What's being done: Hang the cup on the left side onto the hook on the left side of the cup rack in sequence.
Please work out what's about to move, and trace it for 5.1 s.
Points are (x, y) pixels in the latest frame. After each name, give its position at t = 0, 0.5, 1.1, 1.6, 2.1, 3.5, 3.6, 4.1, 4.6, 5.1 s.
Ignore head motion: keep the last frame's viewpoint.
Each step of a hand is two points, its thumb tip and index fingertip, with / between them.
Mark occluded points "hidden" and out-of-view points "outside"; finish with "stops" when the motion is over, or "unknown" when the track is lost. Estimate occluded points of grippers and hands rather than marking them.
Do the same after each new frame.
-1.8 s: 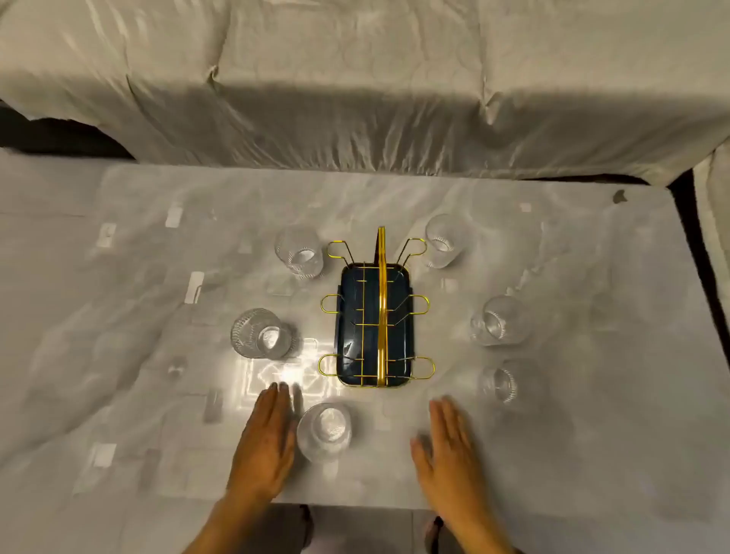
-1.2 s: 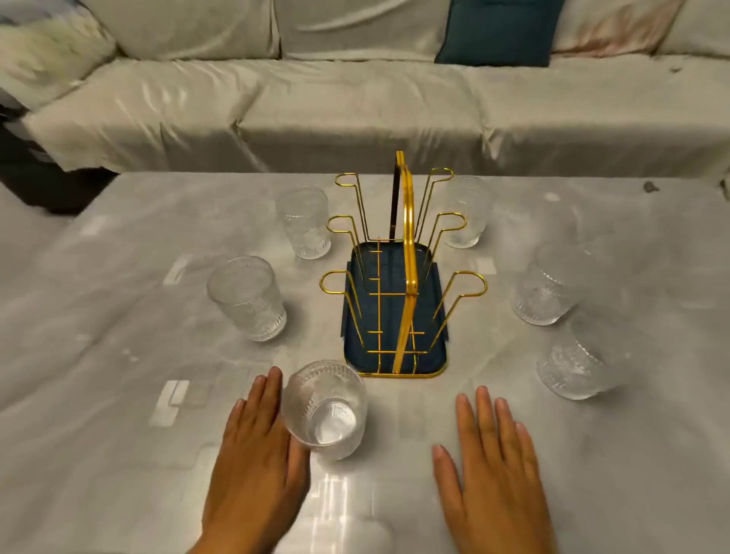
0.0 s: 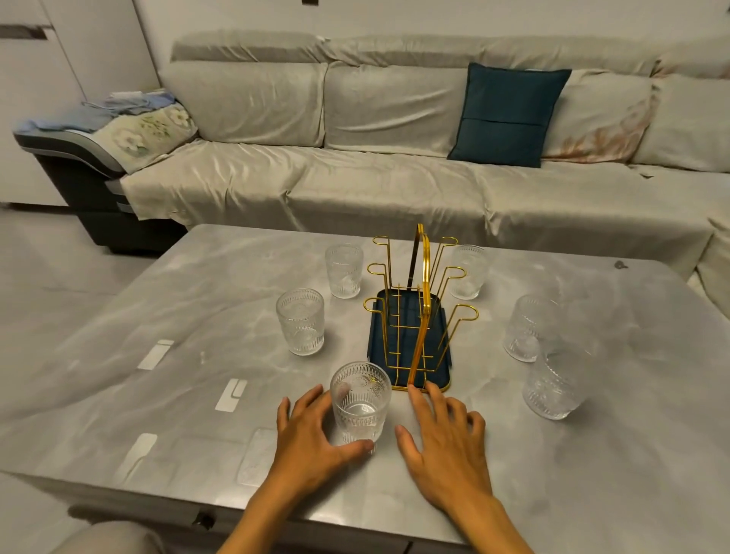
clear ribbed glass cup: (360, 402) (322, 349) (360, 298) (371, 325) (365, 327) stops
clear ribbed glass cup: (301, 321) (301, 321) (301, 321) (301, 321) (301, 321) (367, 260) (368, 266) (376, 284) (369, 283) (369, 283)
left hand: (372, 440)/(345, 380) (340, 381)/(313, 332) (380, 311)/(355, 256) (386, 329)/(376, 285) (303, 334)/(274, 308) (381, 264)/(370, 226) (380, 269)/(371, 232) (384, 285)/(381, 252) (339, 296)/(317, 269) (351, 276)/(328, 266)
right hand: (399, 426)/(413, 385) (401, 425)/(419, 381) (400, 423)/(420, 378) (399, 423)/(419, 378) (398, 421)/(421, 377) (394, 421)/(415, 378) (393, 423)/(415, 378) (391, 424)/(412, 378) (390, 416)/(415, 411) (394, 432)/(417, 414)

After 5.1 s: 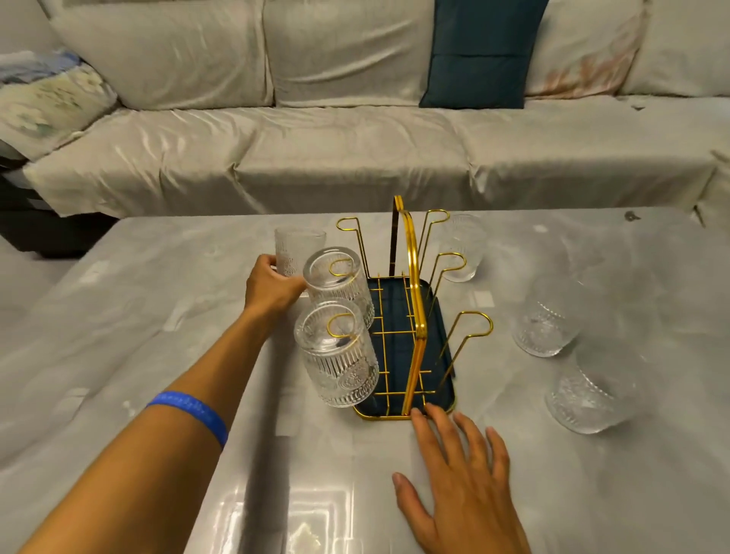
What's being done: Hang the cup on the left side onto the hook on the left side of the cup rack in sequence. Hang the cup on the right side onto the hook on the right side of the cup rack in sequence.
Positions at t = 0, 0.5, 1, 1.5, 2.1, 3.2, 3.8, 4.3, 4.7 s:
clear ribbed glass cup: (300, 256) (283, 176) (340, 213) (353, 242) (344, 242) stops
clear ribbed glass cup: (597, 390) (597, 390) (597, 390) (597, 390) (597, 390) (588, 391) (520, 317) (473, 351) (475, 349)
left hand: (316, 274)/(287, 262) (304, 158)/(257, 130) (357, 212)/(328, 172) (363, 240)/(343, 206) (243, 307)/(230, 291) (396, 472)/(368, 406) (396, 474)/(364, 406) (398, 479)/(362, 405) (398, 473)/(364, 404)
right hand: (393, 484)/(419, 444) (392, 467)/(406, 413) (398, 452)/(419, 467) (400, 449)/(419, 461) (401, 475)/(420, 409) (571, 431)/(607, 376) (513, 317)/(536, 261) (458, 355)/(471, 301) (493, 367)/(516, 306)

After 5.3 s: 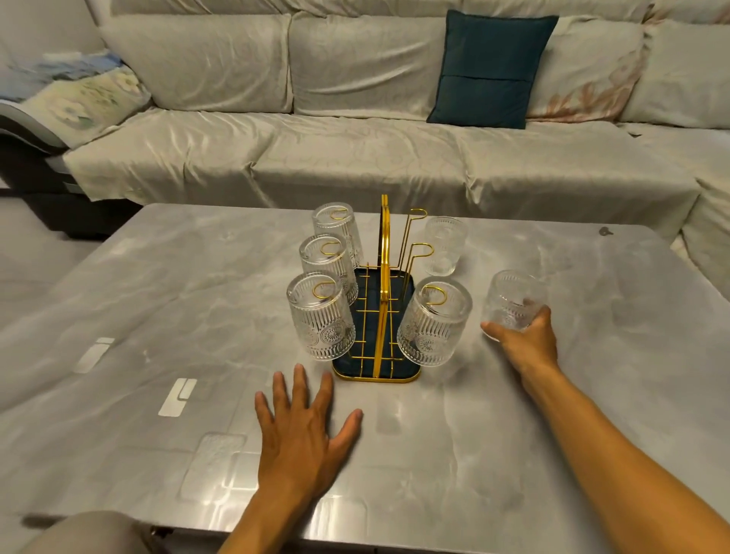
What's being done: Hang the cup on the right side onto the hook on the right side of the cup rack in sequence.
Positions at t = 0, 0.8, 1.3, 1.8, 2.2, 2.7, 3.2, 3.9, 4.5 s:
clear ribbed glass cup: (512, 305) (457, 219) (424, 260) (425, 267) stops
clear ribbed glass cup: (443, 246) (443, 246) (443, 246) (443, 246) (443, 246) (451, 238) (479, 174) (419, 191) (410, 218)
left hand: (356, 409)/(324, 362) (356, 409)/(321, 360) (356, 409)/(323, 361) (358, 416)/(325, 365) (358, 416)/(327, 364) (361, 415)/(332, 374) (358, 413)/(323, 363) (362, 412)/(331, 366) (361, 411)/(332, 387)
right hand: (481, 322)/(519, 303) (448, 199)/(488, 169) (400, 259)/(417, 226) (430, 220)/(439, 227) (443, 257)/(479, 232) (444, 248)/(464, 239) (467, 178)/(499, 156) (417, 203)/(441, 164) (403, 232)/(417, 198)

